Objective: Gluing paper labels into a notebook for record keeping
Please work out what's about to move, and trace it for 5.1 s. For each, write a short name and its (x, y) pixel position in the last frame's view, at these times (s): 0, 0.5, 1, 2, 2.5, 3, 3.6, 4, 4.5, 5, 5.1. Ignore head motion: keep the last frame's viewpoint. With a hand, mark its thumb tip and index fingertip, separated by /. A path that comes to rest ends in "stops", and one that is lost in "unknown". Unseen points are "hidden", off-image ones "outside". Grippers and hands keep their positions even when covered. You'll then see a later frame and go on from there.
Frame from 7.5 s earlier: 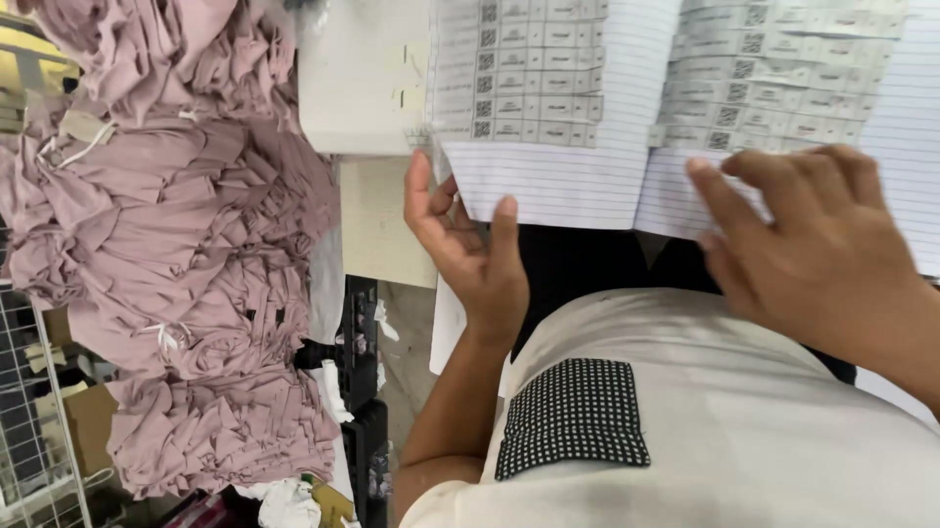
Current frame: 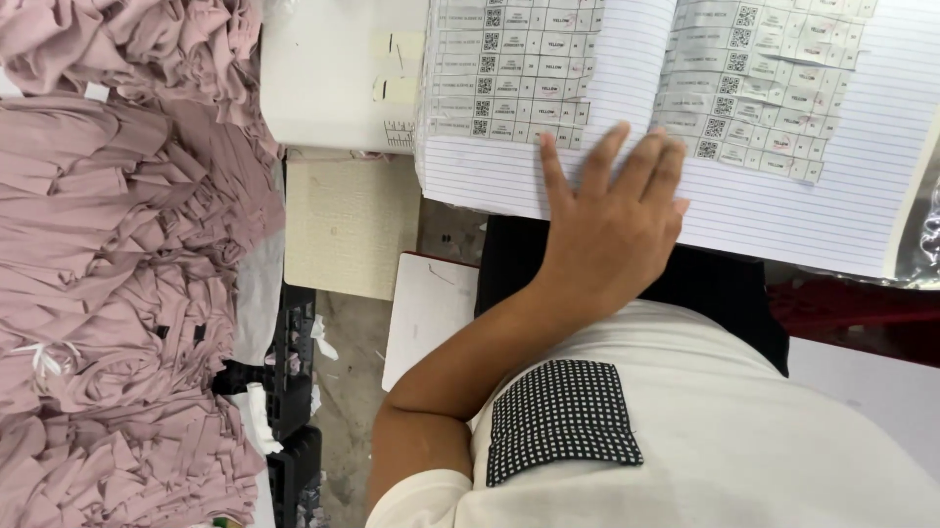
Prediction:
left hand: (688, 206)/(677, 145) (679, 206)/(695, 173) (676, 206)/(692, 168) (675, 204)/(690, 162) (637, 173)/(663, 114) (631, 166)/(629, 91) (622, 175)/(614, 95) (623, 173)/(612, 94) (638, 200)/(651, 154) (636, 196)/(659, 150) (622, 203)/(646, 162)

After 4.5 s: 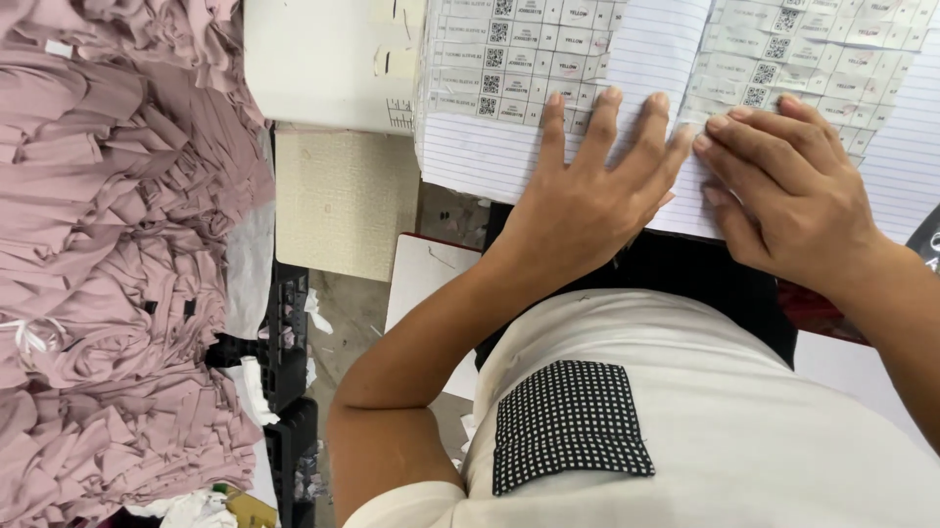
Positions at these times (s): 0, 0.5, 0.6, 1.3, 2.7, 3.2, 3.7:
lined notebook: (684, 95) (684, 95) (684, 95) (684, 95) (696, 86) (705, 76) (677, 58)
left hand: (664, 183)/(684, 132) (663, 178)/(695, 127) (647, 185)/(678, 141) (632, 180)/(640, 123) (850, 270)/(875, 259) (558, 228)/(544, 214) (446, 138)/(401, 110)
right hand: (714, 177)/(701, 145) (698, 187)/(706, 140) (693, 187)/(695, 141) (678, 200)/(695, 129) unknown

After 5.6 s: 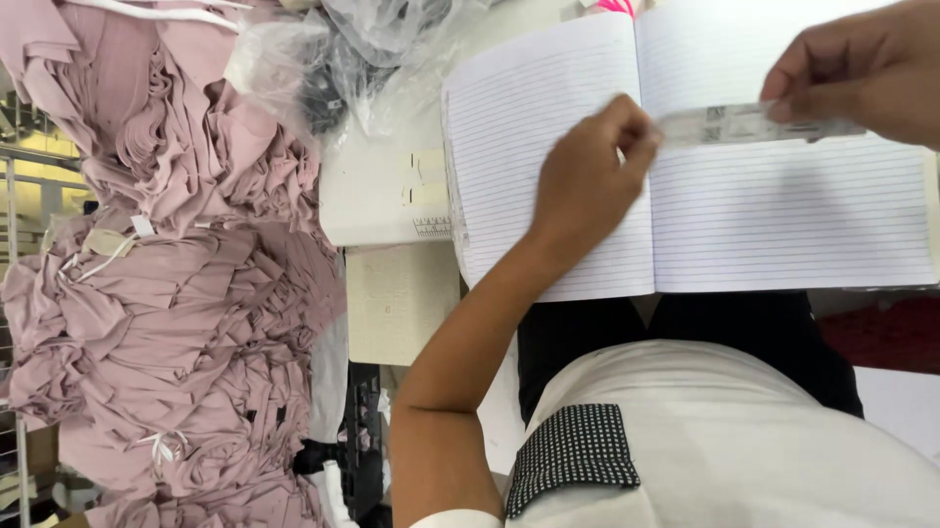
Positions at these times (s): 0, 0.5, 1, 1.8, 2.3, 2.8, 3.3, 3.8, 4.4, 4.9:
wide double paper label strip: (756, 123) (786, 145) stops
narrow paper label strip: hidden hidden hidden (738, 69) (900, 87) (781, 104) (791, 102) (752, 121) (767, 121) (766, 127)
right hand: (768, 107)/(769, 104) (844, 121)/(877, 125) (883, 121)/(905, 115) (857, 102)/(871, 99) (832, 93)/(808, 88) (860, 125)/(858, 128) (856, 98)/(844, 120) (826, 101)/(847, 130) (810, 114)/(842, 121) (822, 101)/(842, 119)

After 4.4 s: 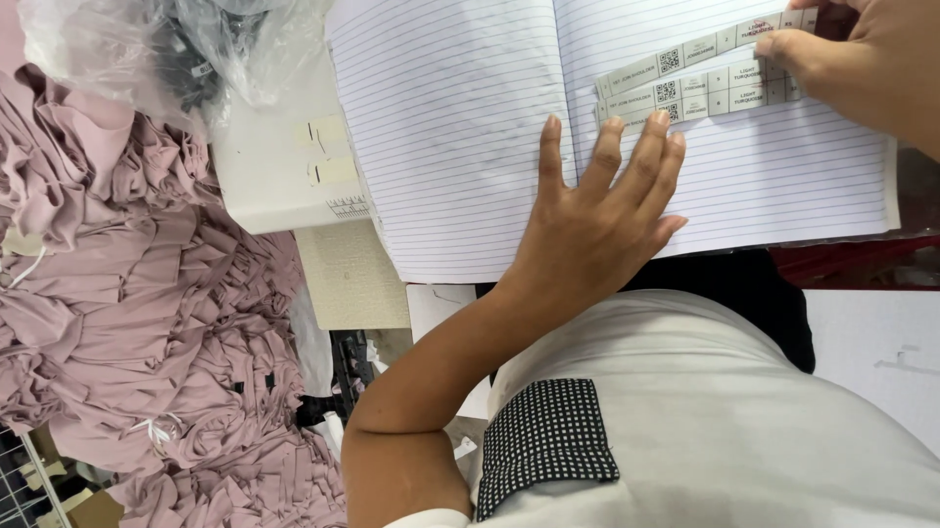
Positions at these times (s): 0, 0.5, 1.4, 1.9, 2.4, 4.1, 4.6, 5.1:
narrow paper label strip: hidden hidden hidden hidden hidden (675, 86) (598, 212) (672, 213)
left hand: (682, 215)/(676, 138) (670, 209)/(675, 142) (650, 159)/(629, 70) (288, 44)/(307, 57) (280, 51)/(292, 37) (560, 120)/(565, 125) (604, 183)/(603, 166) (661, 224)/(665, 227)
right hand: (755, 30)/(790, 37) (767, 13)/(789, 35) outside unknown

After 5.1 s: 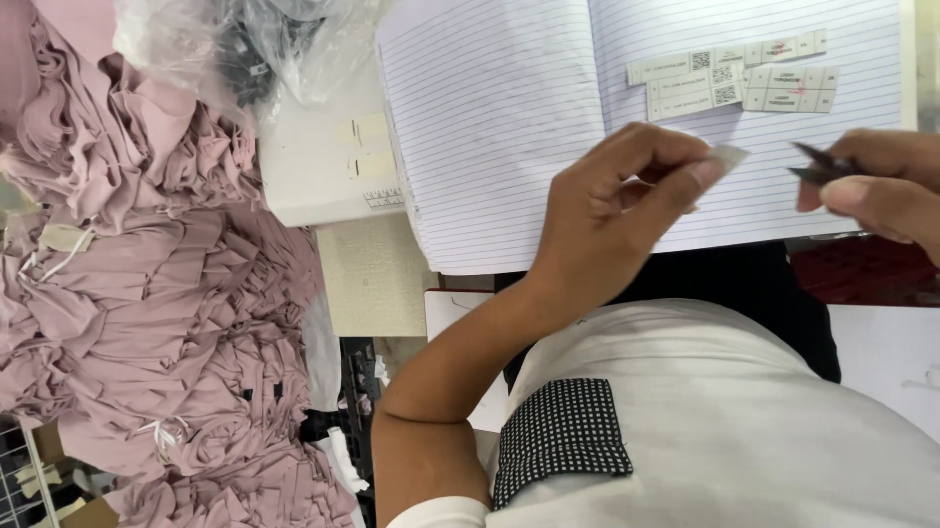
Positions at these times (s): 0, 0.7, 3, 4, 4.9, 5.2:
wide double paper label strip: (742, 89) (742, 89) (858, 52) (889, 13) hidden hidden
narrow paper label strip: (717, 161) (641, 151) (723, 22) (741, 11) (614, 74) (600, 35)
black thread snips: (837, 169) hidden hidden hidden outside hidden
left hand: (705, 173)/(709, 177) (657, 151)/(668, 138) (640, 74)/(665, 79) (693, 57)/(708, 60) (566, 69)/(563, 77) (541, 59)/(550, 41)
right hand: (835, 193)/(810, 211) (852, 143)/(805, 102) (900, 56)/(895, 11) (865, 9)/(818, 7) (686, 15)/(716, 11) unknown

